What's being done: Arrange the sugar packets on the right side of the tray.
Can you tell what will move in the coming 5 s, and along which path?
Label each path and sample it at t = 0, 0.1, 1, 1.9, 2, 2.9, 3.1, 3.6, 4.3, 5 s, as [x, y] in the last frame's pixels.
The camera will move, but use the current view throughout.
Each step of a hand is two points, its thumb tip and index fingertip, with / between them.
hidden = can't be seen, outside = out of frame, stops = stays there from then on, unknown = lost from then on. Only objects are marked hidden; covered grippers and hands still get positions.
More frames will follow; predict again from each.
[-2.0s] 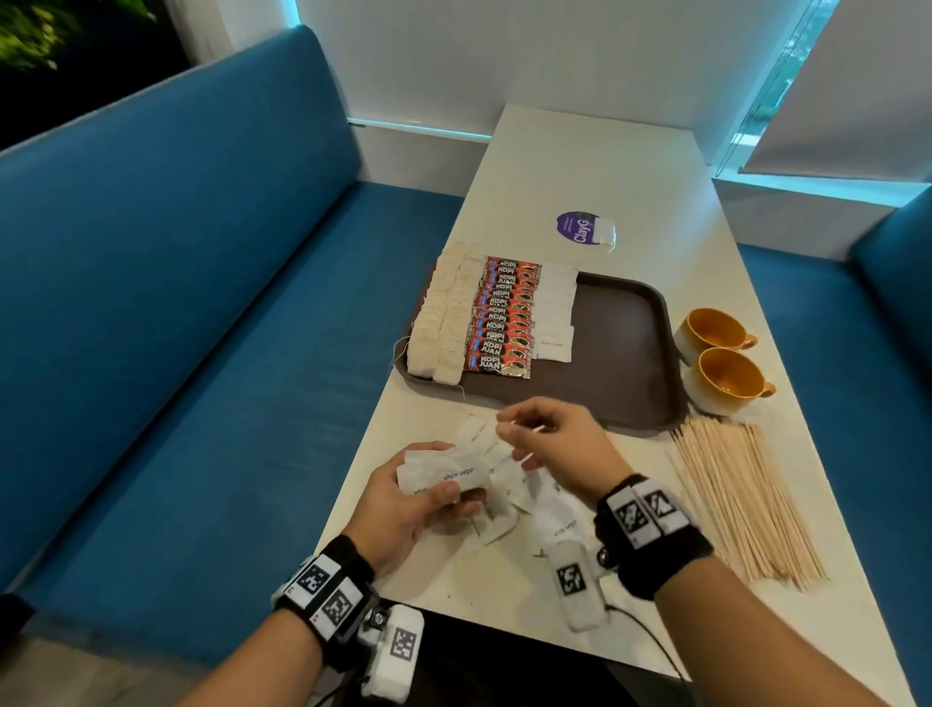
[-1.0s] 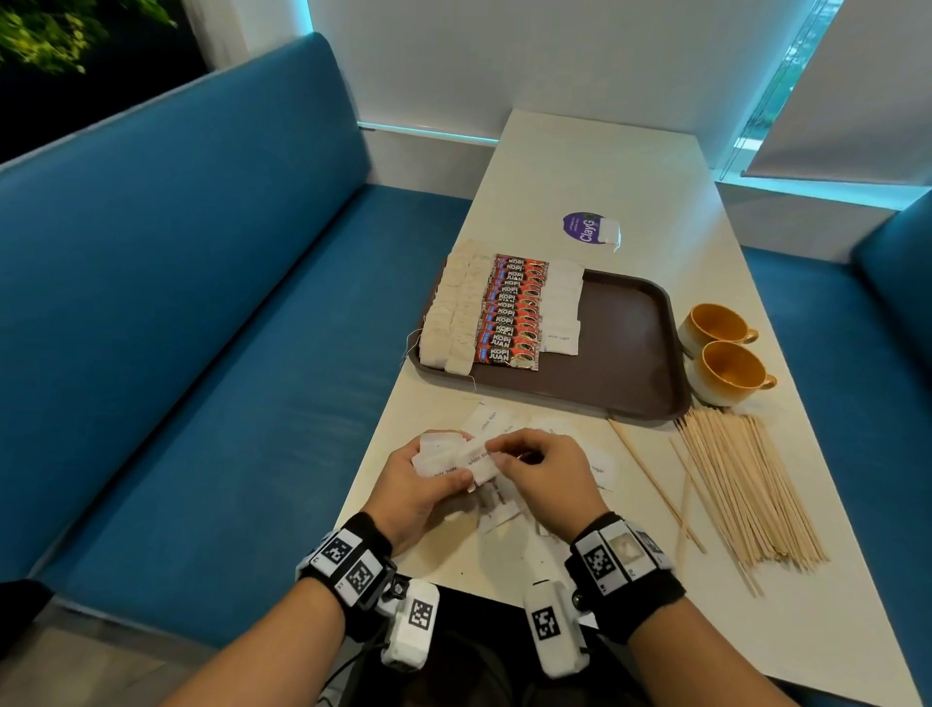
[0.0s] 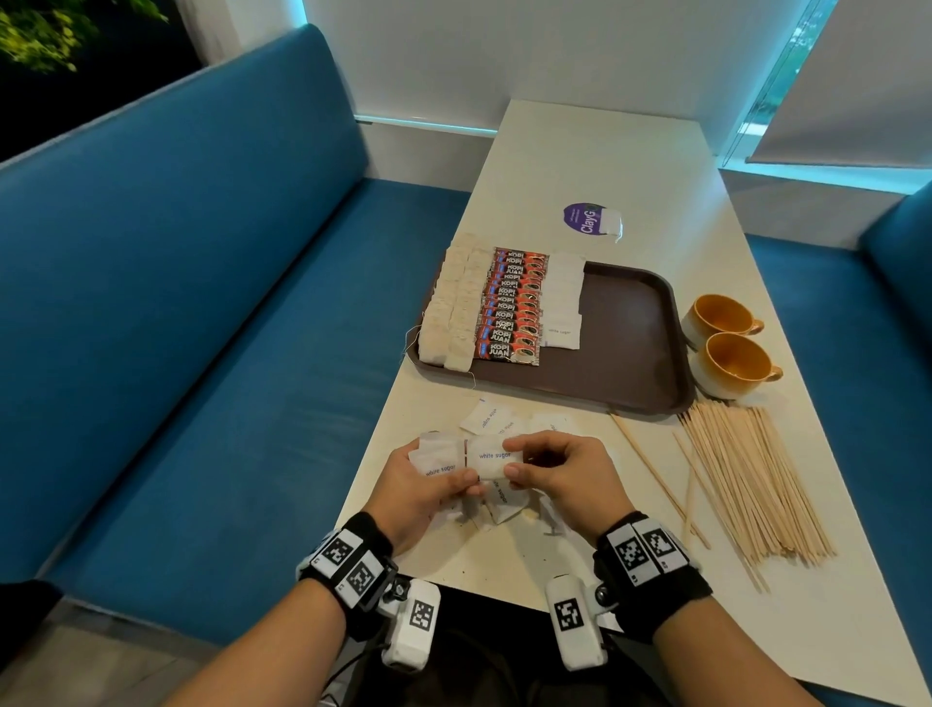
small stack of white sugar packets: [437, 458] [438, 457] [449, 452] [440, 461] [438, 460] [438, 454] [436, 457] [437, 458] [447, 458] [456, 452]
white sugar packet: [492, 456] [494, 455] [561, 344] [561, 344] [561, 344] [561, 344] [561, 344] [561, 344] [561, 344] hidden
white sugar packet: hidden hidden hidden [485, 458] [489, 453] [478, 460] [481, 460] [482, 459] [536, 393] [558, 353]
left hand: [476, 475]/[466, 445] [475, 472]/[467, 445] [463, 463]/[465, 433] [462, 447]/[467, 442] [453, 446]/[465, 440] [470, 468]/[471, 443] [466, 461]/[469, 445] [476, 480]/[471, 449] [449, 481]/[470, 442] [461, 462]/[465, 435]
right hand: [509, 474]/[508, 449] [510, 472]/[509, 451] [570, 347]/[571, 337] [488, 462]/[493, 457] [497, 463]/[501, 458] [497, 460]/[487, 442] [494, 471]/[488, 442] [503, 474]/[497, 440] [553, 411]/[551, 397] [569, 360]/[571, 354]

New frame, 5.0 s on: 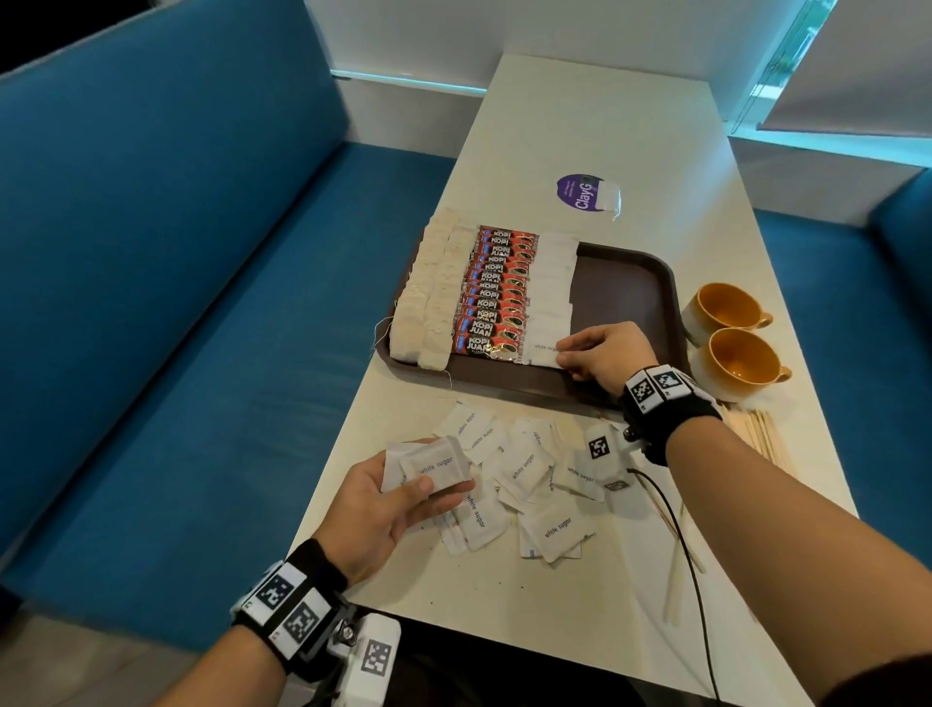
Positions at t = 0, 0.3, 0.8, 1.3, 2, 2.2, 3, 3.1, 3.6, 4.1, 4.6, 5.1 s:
white sugar packet: hidden hidden [459, 469] [452, 473] [454, 474] [482, 455] [428, 481] [428, 484] [435, 475] [455, 477] [457, 490] [522, 395]
left hand: [431, 480]/[438, 445] [432, 479]/[440, 446] [436, 476]/[440, 456] [440, 486]/[441, 454] [432, 477]/[439, 455] [424, 470]/[438, 452] [423, 461]/[443, 460] [413, 452]/[445, 461] [423, 489]/[441, 454] [444, 494]/[443, 456] [432, 467]/[448, 464] [411, 495]/[440, 453]
right hand: [557, 358]/[559, 350] [558, 352]/[562, 345] [469, 475]/[473, 463] [458, 476]/[454, 462] [484, 480]/[479, 461] [512, 462]/[515, 431] [439, 487]/[451, 473] [429, 494]/[453, 474] [455, 472]/[461, 471] [479, 495]/[476, 466] [477, 509]/[473, 469] [539, 414]/[542, 401]

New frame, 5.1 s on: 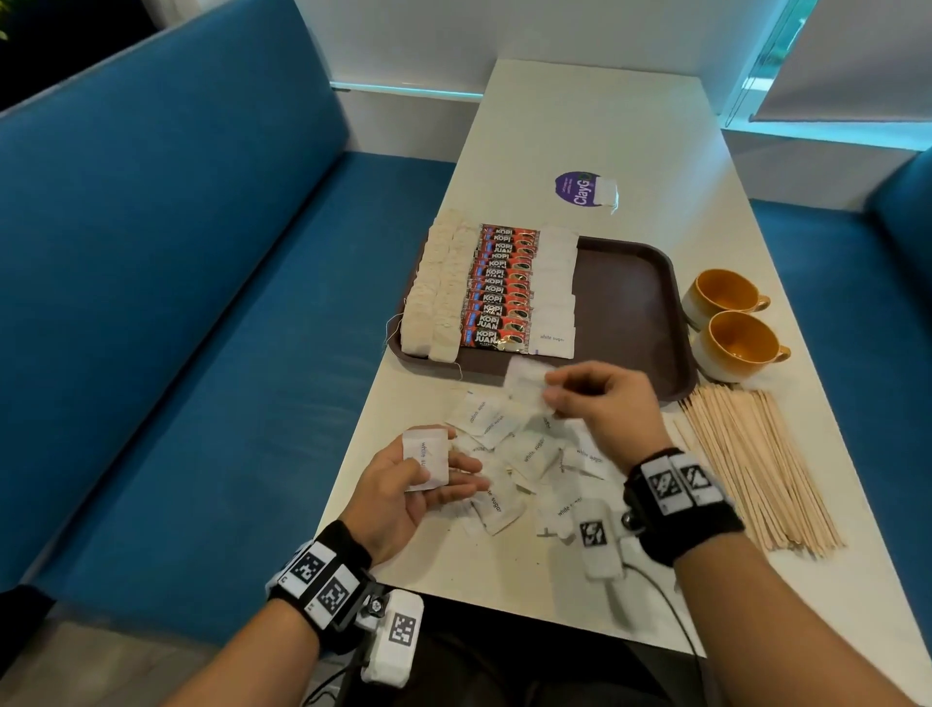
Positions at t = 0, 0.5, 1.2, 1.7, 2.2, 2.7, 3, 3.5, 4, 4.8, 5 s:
white sugar packet: [530, 380] [550, 351] [552, 353] [552, 353] [552, 353] [552, 353] [552, 353] hidden hidden hidden hidden
white sugar packet: [425, 458] [430, 448] [457, 450] [469, 472] [477, 467] [479, 479] [537, 373] [550, 362] stops
pile of white sugar packets: [521, 459] [521, 459] [521, 459] [521, 459] [521, 459] [521, 459] [521, 459] [521, 459] [521, 459] [559, 469] [564, 475]
left hand: [429, 478]/[454, 440] [443, 457]/[444, 438] [465, 477]/[459, 464] [445, 455]/[455, 459] [457, 474]/[456, 453] [456, 460]/[446, 473] [438, 447]/[439, 459] [440, 449]/[441, 455] [448, 456]/[448, 457] [546, 469]/[536, 415] [548, 466]/[542, 436]
right hand: [547, 398]/[550, 386] [560, 354]/[558, 347] [468, 448]/[474, 444] [495, 483]/[495, 469] [513, 471]/[507, 464] [502, 484]/[501, 470] [559, 387]/[560, 370] [559, 368]/[561, 359] [585, 418]/[587, 408] [577, 474]/[584, 451] [585, 476]/[598, 453]

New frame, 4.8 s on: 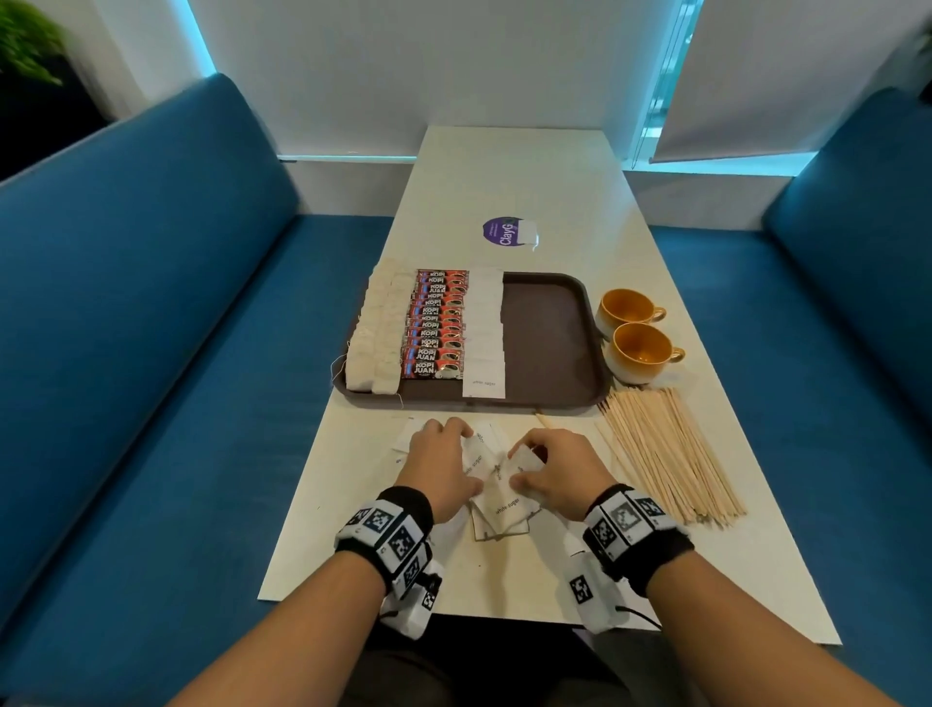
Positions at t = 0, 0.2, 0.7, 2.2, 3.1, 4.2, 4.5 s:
pile of white sugar packets: [491, 477] [492, 480] [443, 485] [410, 528] [427, 543] [446, 540] [412, 515]
left hand: [482, 479]/[470, 432] [483, 476]/[475, 449] [394, 483]/[397, 479] [422, 530]/[414, 511] [438, 541]/[423, 536] [460, 476]/[498, 500] [438, 497]/[447, 473]
right hand: [510, 480]/[514, 458] [512, 478]/[523, 457] [501, 517]/[497, 474] [498, 507]/[516, 502] [498, 547]/[493, 504] [446, 527]/[455, 494] [462, 478]/[453, 454]

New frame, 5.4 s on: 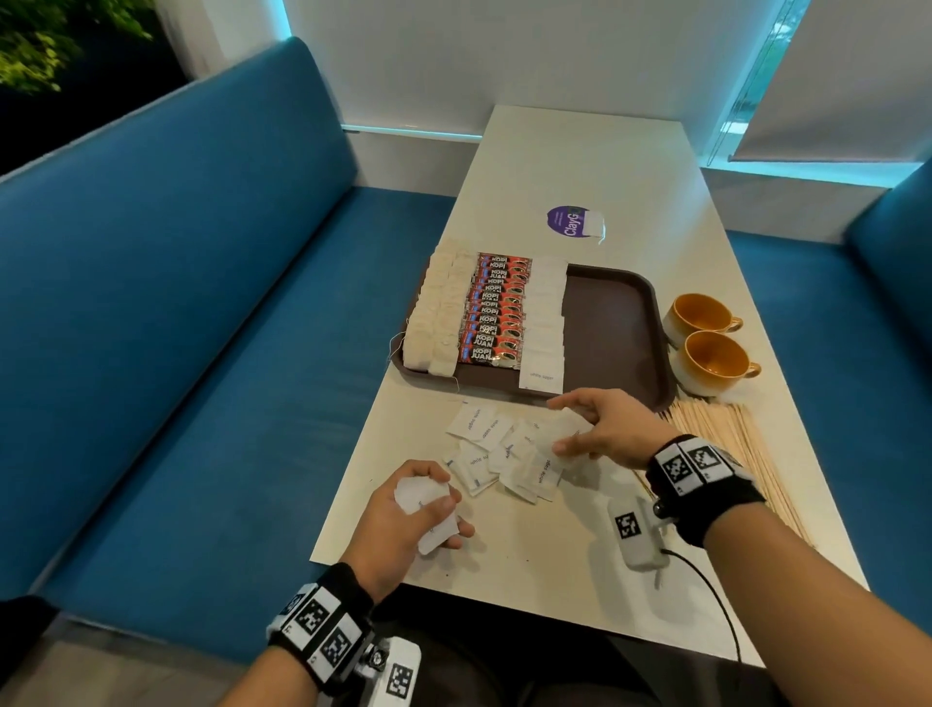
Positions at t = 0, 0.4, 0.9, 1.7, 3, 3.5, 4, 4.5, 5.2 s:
pile of white sugar packets: [427, 510] [425, 505] [424, 506] [462, 501] [434, 489] [438, 484] [446, 485] stops
few white sugar packets: [558, 436] [542, 463] [543, 442] [476, 491] hidden hidden hidden hidden hidden
left hand: [452, 497]/[443, 482] [455, 486]/[445, 474] [453, 484]/[444, 472] [441, 444]/[491, 462] [456, 484]/[458, 433] [464, 486]/[460, 440] [417, 432]/[471, 444] [468, 497]/[464, 450] [473, 499]/[465, 452]
right hand: [553, 450]/[547, 408] [532, 494]/[539, 442] [530, 471]/[537, 423] [458, 533]/[454, 493] [509, 454]/[467, 429] [487, 416]/[479, 422] [488, 412]/[481, 417] [545, 434]/[521, 426] [549, 431]/[554, 425]

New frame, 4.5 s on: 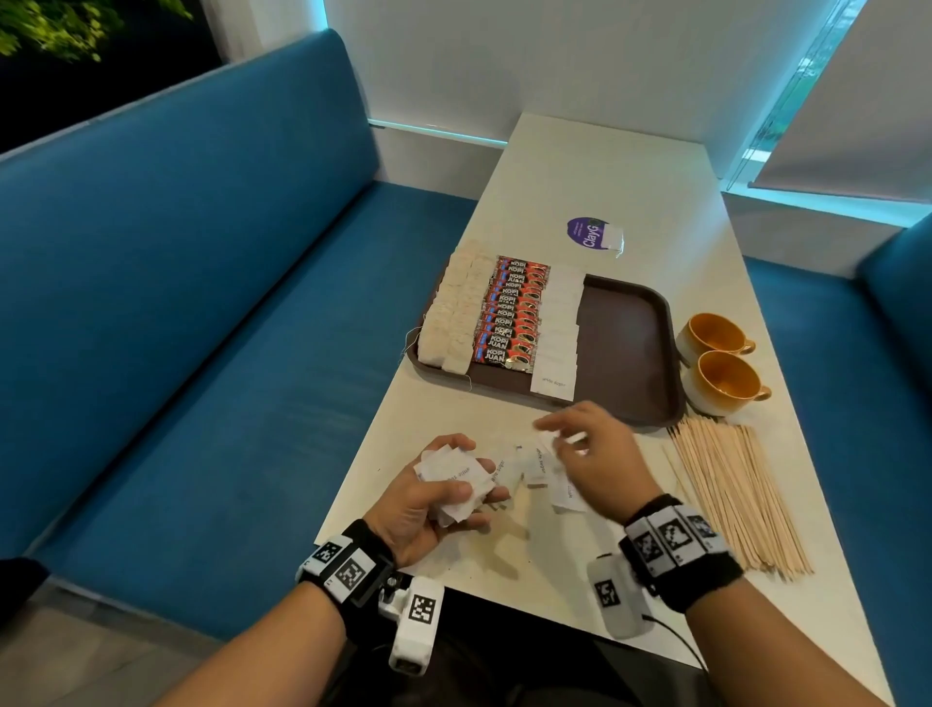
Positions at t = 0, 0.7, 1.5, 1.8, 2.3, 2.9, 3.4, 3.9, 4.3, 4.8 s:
pile of white sugar packets: [454, 481] [455, 482] [456, 481] [455, 481] [462, 482] [455, 482] [454, 480] [453, 477] [439, 468] [441, 466]
white sugar packet: hidden [561, 434] [555, 444] [555, 442] [473, 464] hidden hidden hidden hidden hidden
white sugar packet: [566, 491] [566, 491] [566, 491] [566, 491] [566, 491] [566, 491] [557, 482] [528, 472] [515, 475] [504, 475]
left hand: [477, 494]/[475, 447] [483, 496]/[476, 449] [485, 476]/[478, 445] [476, 461]/[478, 444] [430, 430]/[483, 443] [475, 482]/[478, 443] [478, 484]/[479, 441] [457, 450]/[472, 434] [413, 436]/[451, 422] [416, 435]/[453, 422]
right hand: [556, 439]/[534, 429] [558, 437]/[564, 432] [552, 467]/[553, 428] [547, 470]/[560, 446] [474, 486]/[486, 457] [542, 452]/[551, 434] [550, 498]/[555, 475] [525, 493]/[532, 448] [522, 495]/[517, 452] [502, 491]/[502, 457]

